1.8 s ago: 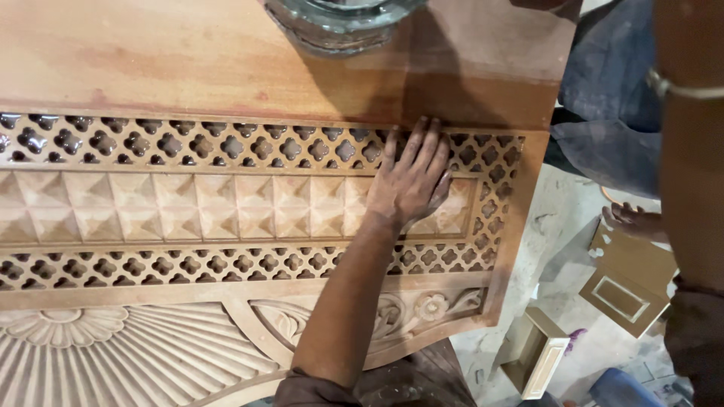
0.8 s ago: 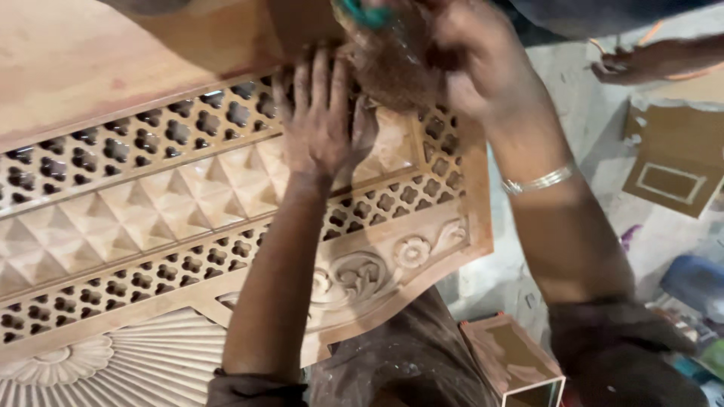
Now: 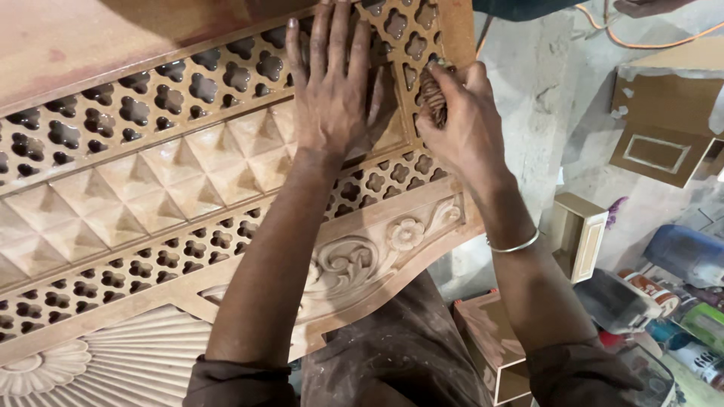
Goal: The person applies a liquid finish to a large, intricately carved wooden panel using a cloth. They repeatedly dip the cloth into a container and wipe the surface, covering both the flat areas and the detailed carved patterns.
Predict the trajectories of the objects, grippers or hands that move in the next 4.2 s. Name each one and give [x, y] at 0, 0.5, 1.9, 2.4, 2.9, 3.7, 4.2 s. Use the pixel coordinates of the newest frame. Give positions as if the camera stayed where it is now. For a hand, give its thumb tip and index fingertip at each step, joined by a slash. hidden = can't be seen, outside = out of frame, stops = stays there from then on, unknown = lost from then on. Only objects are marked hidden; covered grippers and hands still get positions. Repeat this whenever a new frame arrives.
brown patterned cloth wad with green tip: [434, 95] [422, 91] [456, 167] [442, 125] [444, 120] [453, 121] [457, 125]
left hand: [379, 71]/[357, 13] [390, 98]/[383, 33] [373, 76]/[368, 27] [381, 97]/[381, 42] unknown
right hand: [430, 108]/[441, 64] [418, 112]/[454, 59] [470, 166]/[460, 134] [428, 144]/[444, 114] [433, 148]/[450, 115] [436, 141]/[455, 110] [438, 152]/[459, 112]

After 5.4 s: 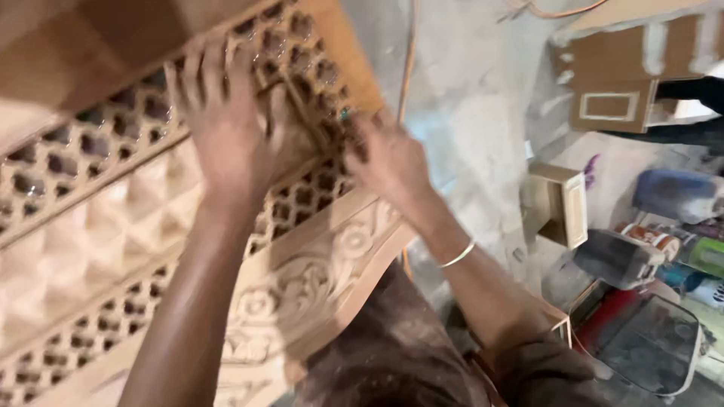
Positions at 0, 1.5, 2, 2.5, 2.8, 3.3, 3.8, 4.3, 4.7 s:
brown patterned cloth wad with green tip: [355, 136] [357, 156] [394, 178] [369, 166] [384, 168] [376, 168] [371, 176] [384, 171] [374, 176]
left hand: [286, 90]/[257, 52] [280, 115]/[254, 84] [307, 158]/[272, 114] [303, 156]/[276, 117] [299, 156]/[273, 118] [300, 156]/[274, 119] [302, 155]/[273, 117] [295, 165]/[277, 130] [294, 164]/[251, 133]
right hand: [357, 156]/[361, 122] [361, 185]/[351, 151] [384, 176]/[378, 136] [362, 166]/[364, 137] [374, 157]/[370, 132] [365, 163]/[369, 140] [368, 191]/[367, 160] [376, 181]/[370, 155] [367, 193]/[367, 180]

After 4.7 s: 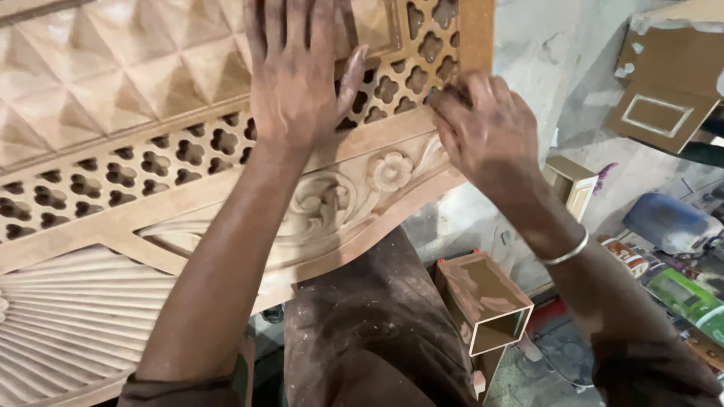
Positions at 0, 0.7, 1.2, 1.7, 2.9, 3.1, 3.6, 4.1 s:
brown patterned cloth wad with green tip: [449, 95] [442, 85] [438, 79] [441, 86] [455, 83] [431, 87] [440, 78] [432, 80]
left hand: [359, 48]/outside [368, 63]/[341, 18] [392, 96]/outside [390, 86]/outside [365, 70]/outside [365, 61]/outside [355, 71]/[375, 16] [365, 68]/[373, 11]
right hand: [432, 115]/[438, 99] [448, 102]/[449, 66] [429, 109]/[429, 86] [403, 116]/[444, 69] [446, 109]/[457, 75] [422, 115]/[426, 72] [428, 108]/[431, 72] [428, 121]/[416, 78]

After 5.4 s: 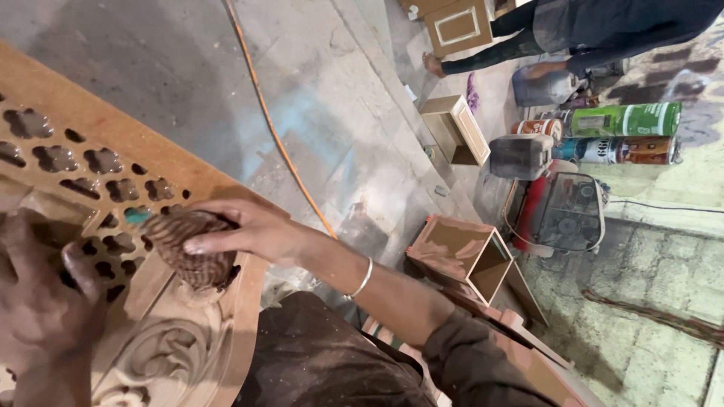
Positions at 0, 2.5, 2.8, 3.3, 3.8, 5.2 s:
brown patterned cloth wad with green tip: [192, 246] outside [110, 283] [105, 269] [106, 260] [131, 226]
left hand: [67, 249]/[18, 224] outside outside outside [9, 294]/outside [0, 305]/outside
right hand: [196, 250]/[173, 219] outside [89, 288]/[91, 272] [129, 286]/[90, 276] [137, 276]/[105, 266] [141, 242]/[115, 225]

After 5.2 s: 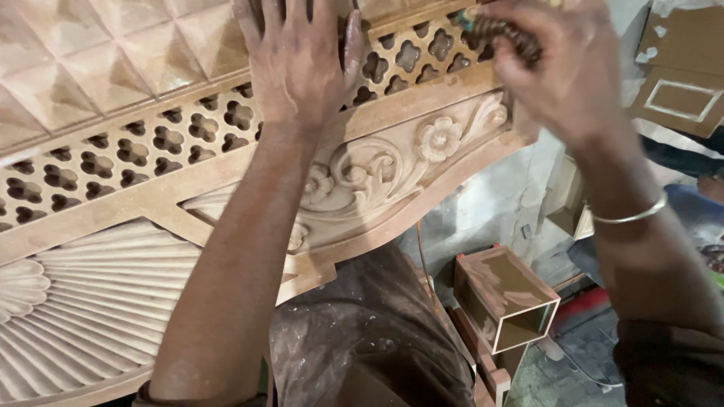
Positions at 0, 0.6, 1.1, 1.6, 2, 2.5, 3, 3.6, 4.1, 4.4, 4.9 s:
brown patterned cloth wad with green tip: [503, 36] [524, 31] [447, 36] [488, 36] [412, 45] [467, 55] [403, 61] [389, 59] [379, 62] [383, 56] [393, 59]
right hand: [491, 59]/[489, 25] [518, 32]/[504, 3] [448, 58]/[435, 32] [485, 52]/[477, 10] [409, 76]/[397, 42] [446, 61]/[451, 34] [392, 84]/[389, 59] [395, 87]/[381, 66] [381, 120]/[364, 82] [384, 109]/[371, 78] [387, 104]/[381, 69]

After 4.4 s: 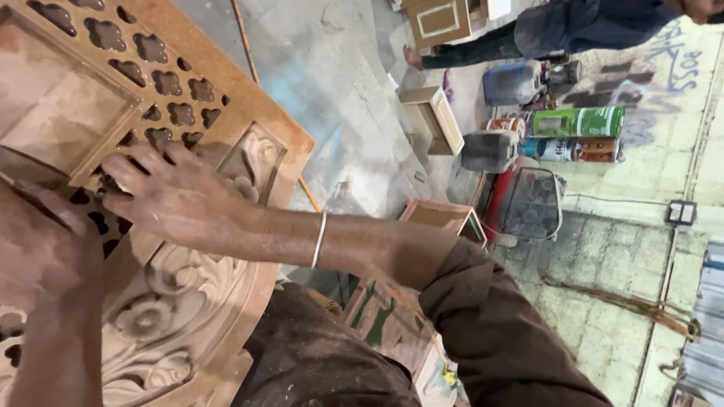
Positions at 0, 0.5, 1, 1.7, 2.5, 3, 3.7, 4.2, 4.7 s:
brown patterned cloth wad with green tip: [113, 181] [118, 181] [161, 174] [168, 193] [154, 194] [191, 154] [180, 158] [183, 153] [198, 139]
left hand: [35, 200]/[8, 189] [29, 190]/outside [37, 180]/outside [40, 186]/outside [49, 185]/outside [50, 184]/outside [46, 187]/outside [49, 189]/outside [46, 186]/outside
right hand: [154, 217]/[118, 203] [145, 216]/[115, 194] [173, 196]/[139, 183] [170, 200]/[145, 184] [164, 208]/[145, 199] [190, 172]/[169, 161] [184, 181]/[178, 171] [192, 164]/[176, 164] [208, 160]/[189, 149]

